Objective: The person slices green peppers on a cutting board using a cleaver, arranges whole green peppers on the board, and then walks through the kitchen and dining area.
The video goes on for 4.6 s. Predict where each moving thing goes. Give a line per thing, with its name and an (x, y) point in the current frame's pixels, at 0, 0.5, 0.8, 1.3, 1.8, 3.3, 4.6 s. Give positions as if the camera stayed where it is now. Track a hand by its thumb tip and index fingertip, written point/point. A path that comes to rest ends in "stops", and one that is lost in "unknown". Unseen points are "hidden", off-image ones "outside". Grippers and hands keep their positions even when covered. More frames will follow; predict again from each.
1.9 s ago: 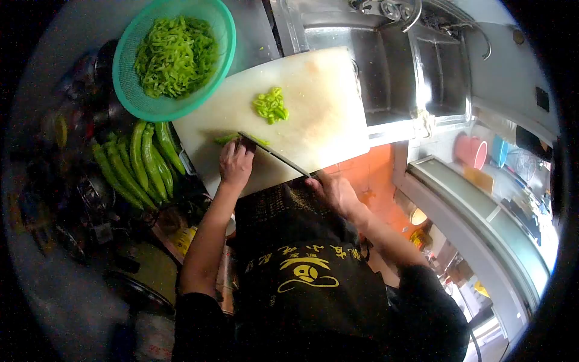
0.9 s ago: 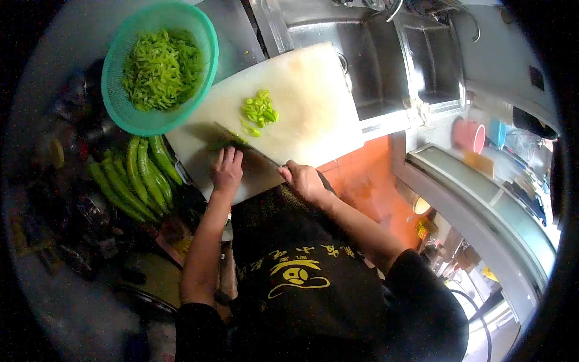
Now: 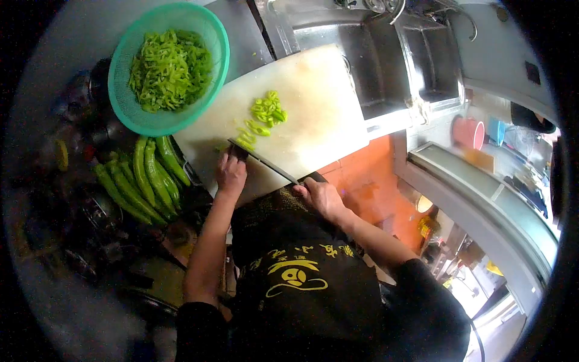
cleaver: (261, 160) (256, 156) (246, 146) (240, 148) (243, 155) (240, 165) (322, 126)
green pepper piece: (232, 150) (230, 150) (232, 147) (228, 149) (224, 151) (216, 157) hidden
small heap of green pepper slices: (268, 110) (268, 110) (268, 110) (268, 110) (268, 110) (268, 110) (249, 122)
left hand: (236, 166)/(237, 160) (235, 162)/(236, 155) (235, 160)/(236, 154) (232, 159)/(233, 157) (227, 163)/(229, 160) (219, 168)/(219, 167) (285, 121)/(283, 114)
right hand: (296, 187)/(306, 186) (290, 183)/(302, 185) (279, 172)/(291, 176) (272, 172)/(284, 175) (275, 181)/(289, 183) (274, 189)/(288, 188) (345, 173)/(342, 178)

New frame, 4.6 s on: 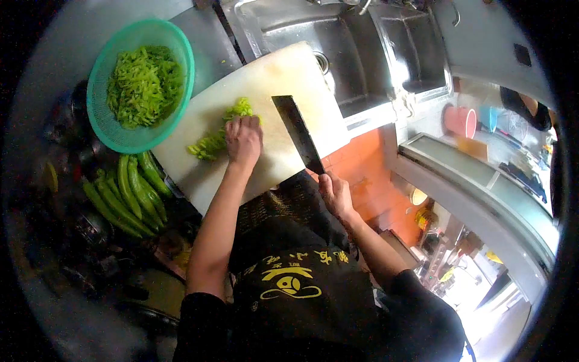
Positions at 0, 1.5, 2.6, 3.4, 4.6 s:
cleaver: (296, 129) (252, 112) (209, 97) (301, 128) (326, 124)
small heap of green pepper slices: (226, 129) (249, 114) hidden hidden hidden
long green pepper: hidden hidden (116, 208) (220, 172) (262, 174)
left hand: (258, 127)/(255, 120) (262, 117)/(231, 96) (126, 204)/(117, 207) (219, 203)/(204, 183) (247, 175)/(242, 154)
right hand: (322, 176)/(321, 181) (282, 133)/(282, 158) (253, 128)/(261, 158) (332, 165)/(332, 186) (357, 162)/(353, 182)

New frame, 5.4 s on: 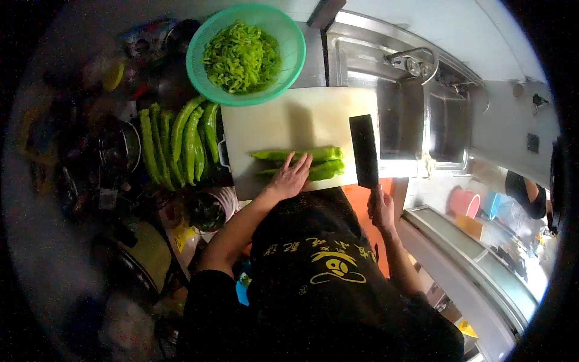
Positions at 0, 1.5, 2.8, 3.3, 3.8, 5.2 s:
cleaver: (365, 151) (374, 151) (373, 148) (392, 155) (387, 151) (400, 167)
long green pepper: hidden hidden (150, 144) (295, 127) stops
left hand: (307, 178)/(310, 167) (266, 154)/(273, 136) (144, 143)/(140, 136) (317, 129)/(315, 118) (201, 141)/(196, 137) (300, 118)/(304, 102)
right hand: (380, 186)/(374, 201) (386, 185)/(378, 202) (385, 184)/(376, 199) (400, 190)/(390, 206) (395, 184)/(389, 199) (405, 200)/(395, 214)

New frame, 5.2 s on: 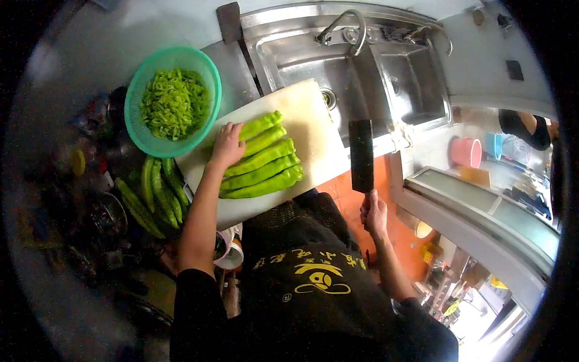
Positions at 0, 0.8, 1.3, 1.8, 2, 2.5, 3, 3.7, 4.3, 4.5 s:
cleaver: (361, 155) (322, 145) (333, 149) (355, 149) (353, 146) (335, 145) (328, 145) (350, 154) (342, 139) (334, 137)
slender green pepper: (147, 185) (133, 196) (209, 202) (274, 195) stops
long green pepper: (138, 209) (138, 209) (138, 209) (138, 209) (138, 209) (139, 218) (143, 226) (240, 118) (244, 124) (242, 125)
left hand: (243, 141)/(241, 123) (147, 211)/(138, 210) (207, 229)/(196, 217) (268, 202)/(261, 198) (270, 204)/(259, 198) (165, 226)/(155, 230) (152, 229)/(142, 230) (229, 131)/(233, 113) (232, 137)/(237, 120) (229, 136)/(232, 117)
right hand: (375, 189)/(368, 207) (343, 176)/(341, 195) (351, 183)/(346, 201) (373, 182)/(367, 197) (372, 180)/(367, 196) (359, 176)/(356, 194) (351, 180)/(348, 196) (365, 191)/(359, 208) (363, 174)/(357, 189) (353, 175)/(356, 181)

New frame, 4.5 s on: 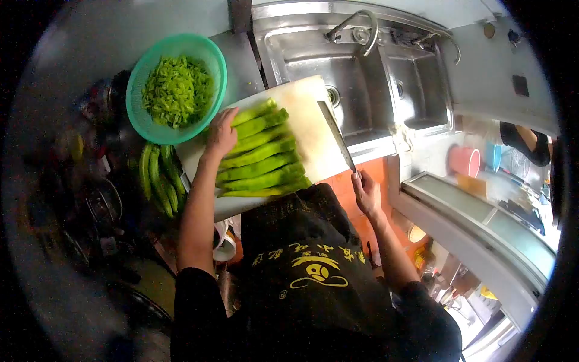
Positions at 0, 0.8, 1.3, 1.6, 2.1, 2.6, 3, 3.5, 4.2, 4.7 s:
cleaver: (337, 135) (269, 191) (275, 179) (275, 178) (274, 178) (271, 181) (252, 188) (251, 185) (264, 150) (266, 144)
left hand: (231, 127)/(235, 108) (211, 185)/(201, 182) (234, 157)/(213, 155) (232, 162)/(213, 156) (232, 161)/(214, 155) (218, 169)/(204, 164) (208, 170)/(194, 168) (210, 165)/(195, 164) (211, 134)/(195, 139) (215, 134)/(202, 137)
right hand: (354, 175)/(356, 181) (322, 199)/(313, 187) (316, 185)/(315, 177) (309, 176)/(314, 171) (311, 178)/(313, 171) (323, 186)/(315, 178) (295, 190)/(291, 184) (292, 189)/(289, 184) (305, 149)/(305, 140) (299, 121)/(301, 114)

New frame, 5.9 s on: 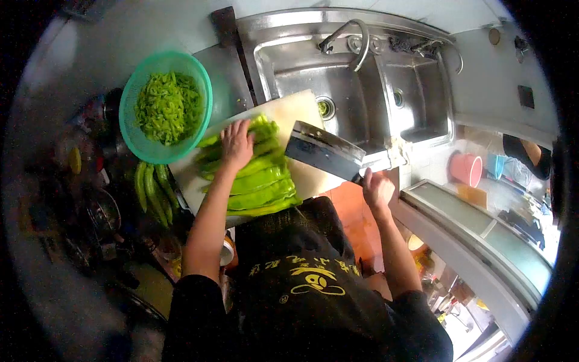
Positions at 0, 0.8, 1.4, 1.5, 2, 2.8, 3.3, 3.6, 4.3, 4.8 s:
cleaver: (324, 151) (244, 132) (243, 124) (241, 125) (247, 139) (252, 142) (254, 155) (260, 172) (260, 171) (321, 139)
left hand: (251, 134)/(246, 119) (238, 124)/(233, 104) (239, 127)/(230, 107) (237, 125)/(228, 106) (239, 134)/(228, 112) (248, 141)/(241, 119) (245, 144)/(239, 120) (253, 166)/(248, 141) (253, 161)/(247, 138) (255, 215)/(260, 202)
right hand: (368, 169)/(369, 182) (278, 119)/(287, 124) (274, 109)/(275, 99) (271, 107)/(272, 98) (279, 120)/(291, 127) (285, 122)/(289, 119) (287, 138)/(300, 146) (299, 154)/(304, 159) (291, 157)/(295, 156) (344, 173)/(344, 181)

